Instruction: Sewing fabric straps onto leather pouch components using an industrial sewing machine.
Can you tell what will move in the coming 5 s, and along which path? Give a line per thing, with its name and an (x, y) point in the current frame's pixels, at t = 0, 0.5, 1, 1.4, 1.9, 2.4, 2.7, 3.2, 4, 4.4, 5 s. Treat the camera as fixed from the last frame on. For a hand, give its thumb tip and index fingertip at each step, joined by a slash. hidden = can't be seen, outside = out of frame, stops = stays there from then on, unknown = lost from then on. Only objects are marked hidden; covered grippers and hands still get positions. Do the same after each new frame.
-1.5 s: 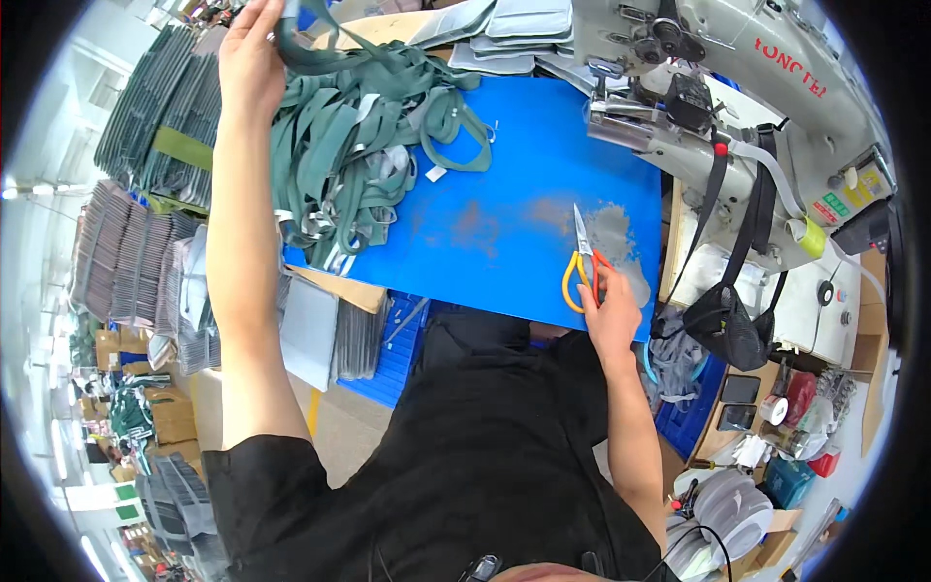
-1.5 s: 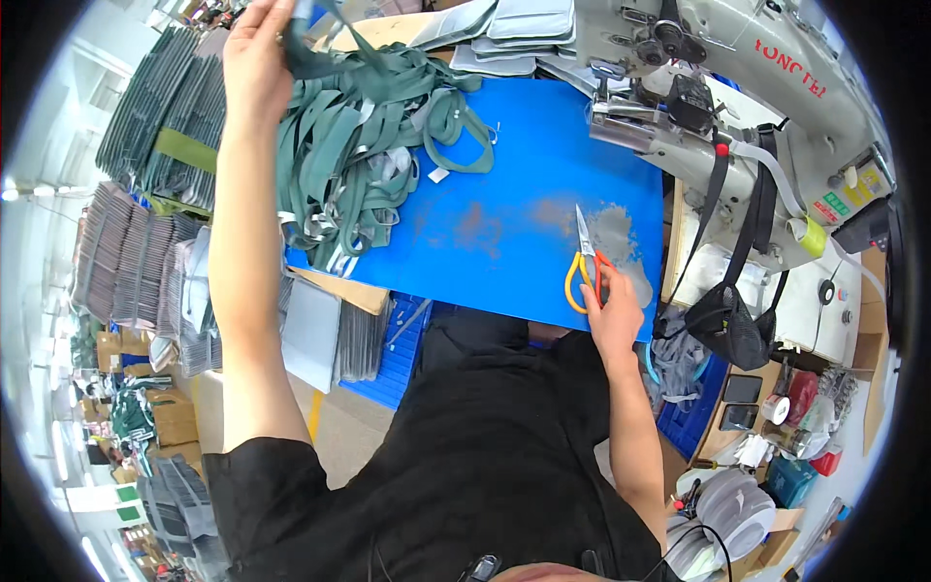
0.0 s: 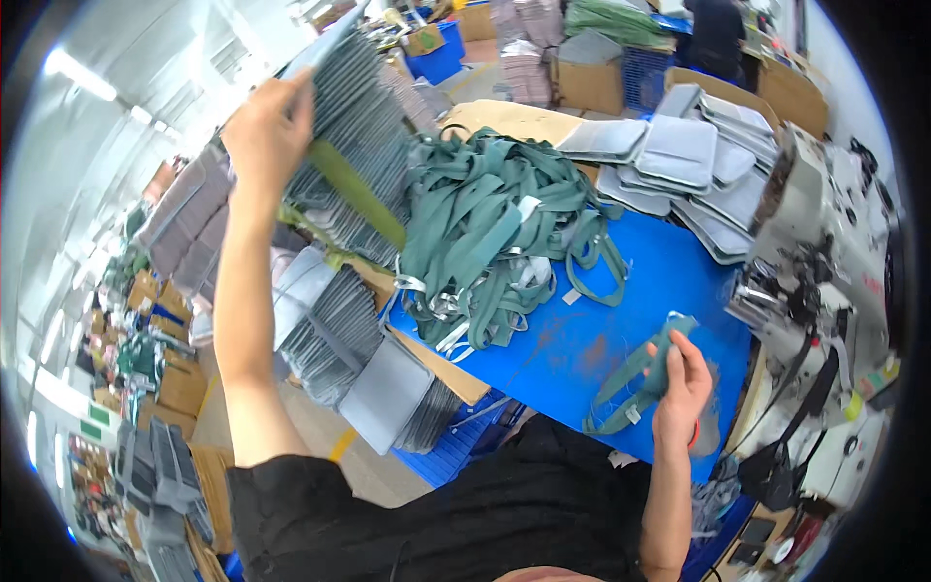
green fabric strap loop: (640, 381) (656, 366) (673, 349) (662, 346) (667, 341) (671, 336) (671, 342) (691, 317) hidden hidden hidden
grey and green pouch panel with mesh pocket: (323, 47) (638, 418) (652, 392) (642, 391) (641, 387) (638, 384) (635, 383) (651, 353) (670, 324) (665, 316) (690, 301)
left hand: (318, 102)/(314, 94) (670, 410)/(686, 375) (650, 331)/(650, 319) (641, 321)/(637, 309) (647, 314)/(642, 305) (655, 306)/(652, 300) (660, 308)/(655, 304) (691, 280)/(683, 274) (709, 234)/(720, 227) (709, 224)/(721, 213) (686, 324)/(724, 294)
right hand: (671, 346)/(669, 329) (650, 396)/(645, 389) (670, 397)/(680, 397) (669, 393)/(676, 394) (673, 393)/(679, 403) (670, 395)/(671, 398) (667, 399)/(665, 395) (683, 370)/(677, 370) (723, 319)/(712, 319) (732, 307)/(721, 307) (736, 304)/(722, 303)

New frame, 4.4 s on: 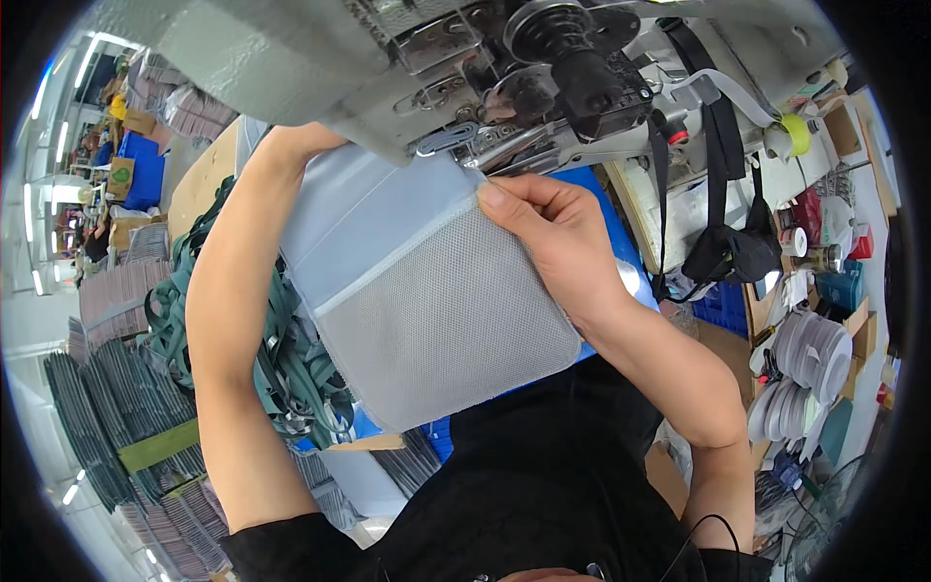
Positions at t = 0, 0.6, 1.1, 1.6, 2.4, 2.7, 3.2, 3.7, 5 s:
green fabric strap loop: hidden hidden (529, 323) (482, 259) (514, 273) (487, 205) (537, 324) (492, 258) (511, 256)
grey and green pouch panel with mesh pocket: (422, 276) (422, 246) (389, 241) (381, 173) (353, 254) (469, 254) (410, 268) (353, 177) (468, 282)
left hand: (379, 102)/(385, 73) (443, 282)/(445, 209) (393, 350)/(471, 296) (356, 245)/(425, 198) (467, 242)/(452, 205) (512, 305)/(490, 226) (422, 366)/(488, 316) (369, 260)/(442, 201) (519, 389)/(514, 340)
right hand: (482, 194)/(472, 199) (485, 182)/(469, 191) (506, 269)/(488, 237) (476, 211)/(463, 198) (476, 204)/(464, 189) (485, 225)/(473, 207) (529, 298)/(511, 249) (480, 215)/(466, 196) (514, 287)/(497, 250)

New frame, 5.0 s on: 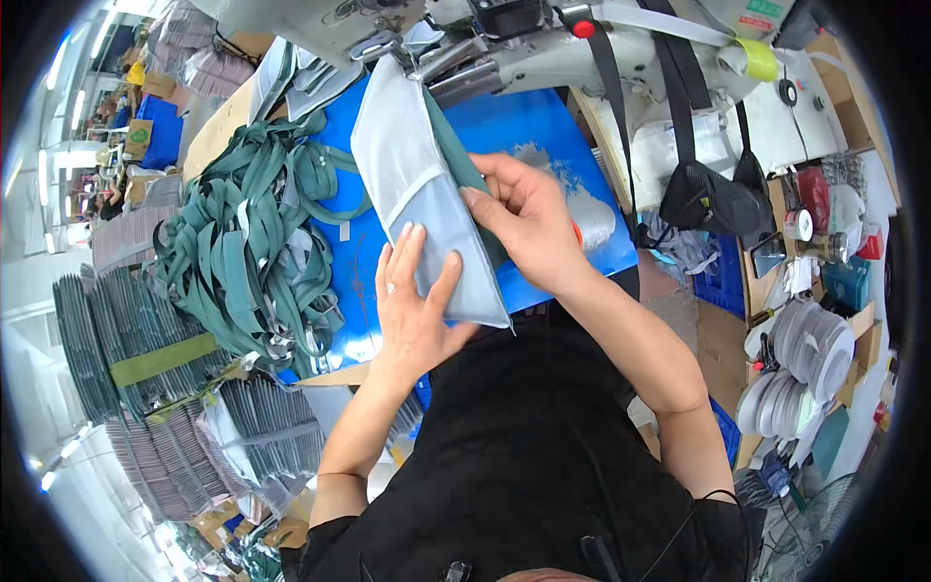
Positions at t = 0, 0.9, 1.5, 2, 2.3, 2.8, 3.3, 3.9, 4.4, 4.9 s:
green fabric strap loop: (463, 167) (448, 255) (423, 190) (470, 186) (456, 135) (444, 162) (456, 153) (457, 151) (419, 115) (419, 125)
grey and green pouch panel with mesh pocket: (422, 189) (369, 135) (354, 85) (338, 136) (412, 179) (385, 158) (376, 164) (372, 127) (382, 117) (347, 150)
left hand: (476, 309)/(458, 242) (339, 231)/(409, 177) (317, 146)/(380, 100) (408, 160)/(402, 126) (438, 152)/(425, 107) (383, 240)/(380, 184) (427, 245)/(451, 195) (403, 195)/(443, 140) (374, 144)/(387, 92) (353, 143)/(391, 100)
right hand: (464, 195)/(451, 162) (460, 185)/(444, 154) (429, 120)/(423, 109) (436, 120)/(427, 110) (454, 153)/(444, 127) (466, 224)/(472, 201) (476, 189)/(468, 155) (450, 171)/(445, 165) (422, 114)/(419, 110) (419, 118)/(425, 107)

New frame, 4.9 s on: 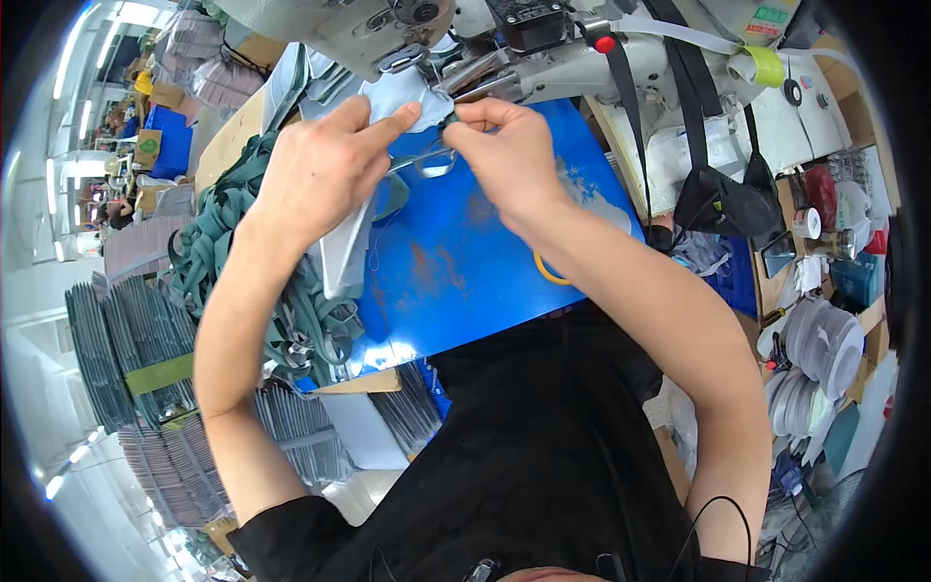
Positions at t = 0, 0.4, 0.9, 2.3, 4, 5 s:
green fabric strap loop: (441, 135) (449, 118) (450, 113) hidden hidden hidden
grey and green pouch panel with mesh pocket: (371, 160) (372, 203) (392, 203) (448, 232) (408, 206) (379, 142)
left hand: (378, 153)/(415, 111) (391, 151)/(420, 105) (410, 157)/(425, 108) (447, 178)/(454, 131) (335, 218)/(312, 179) (303, 149)/(312, 133)
right hand: (441, 128)/(446, 117) (447, 123)/(446, 119) (449, 123)/(447, 121) (483, 161)/(461, 142) (508, 186)/(480, 171) unknown

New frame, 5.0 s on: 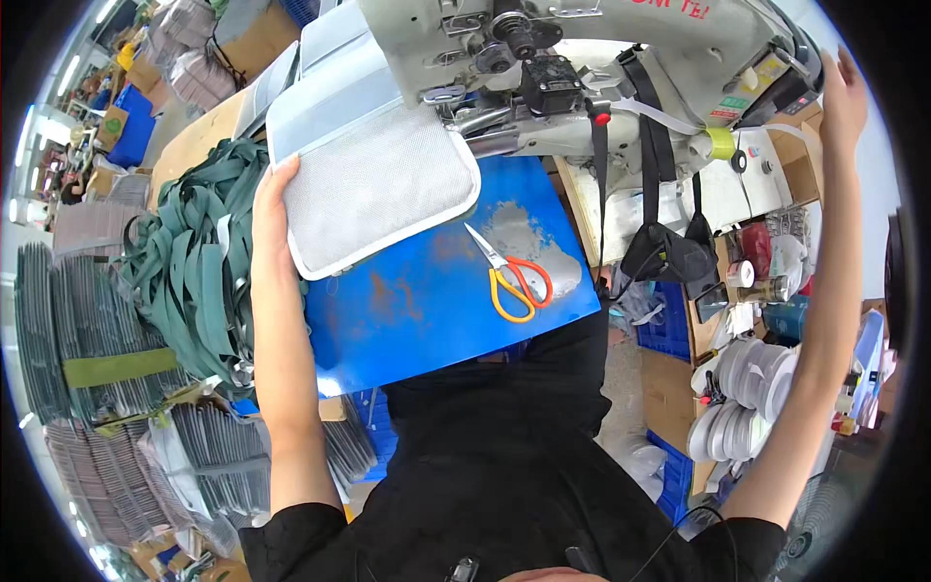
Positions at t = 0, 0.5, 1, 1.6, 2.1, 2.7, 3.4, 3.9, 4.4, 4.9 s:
orange and red handled scissors: (509, 276) (509, 276) (516, 281) (473, 276) (514, 265) (526, 271) stops
green fabric strap loop: hidden hidden hidden hidden (485, 336) (496, 356) (508, 324) (508, 312) (514, 349) (484, 308)
grey and green pouch panel with mesh pocket: (367, 167) (312, 241) (315, 257) (282, 273) (420, 340) (419, 359) (429, 338) (430, 326) (421, 323) (419, 312)
left hand: (296, 158)/(302, 145) (283, 273)/(276, 258) (283, 303)/(271, 288) (298, 346)/(270, 320) (341, 314)/(327, 293) (317, 332)/(317, 322) (436, 327)/(432, 296) (451, 319)/(434, 273) (324, 324)/(324, 307) (361, 389)/(362, 384)

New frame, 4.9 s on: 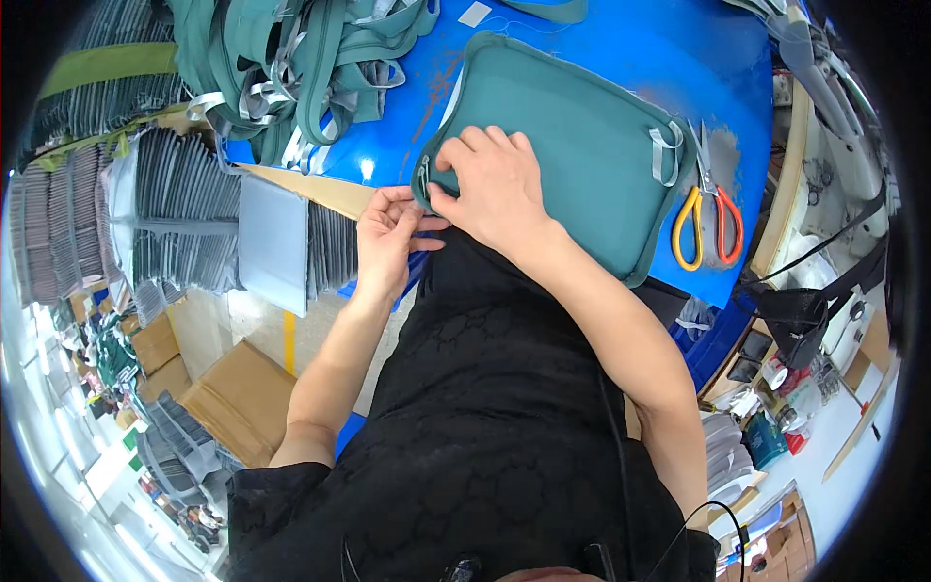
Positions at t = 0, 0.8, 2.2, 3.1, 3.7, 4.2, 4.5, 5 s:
grey and green pouch panel with mesh pocket: (560, 153) (562, 153) (542, 161) stops
left hand: (415, 197)/(419, 191) (428, 192)/(429, 201) (397, 184)/(400, 167) (416, 204)/(420, 186) (337, 272)/(341, 267) (328, 270)/(341, 262) (343, 264)/(351, 258) (341, 283)/(345, 275)
right hand: (439, 188)/(450, 169) (443, 208)/(453, 184) (548, 182)/(549, 149) (543, 185)/(541, 158) stops

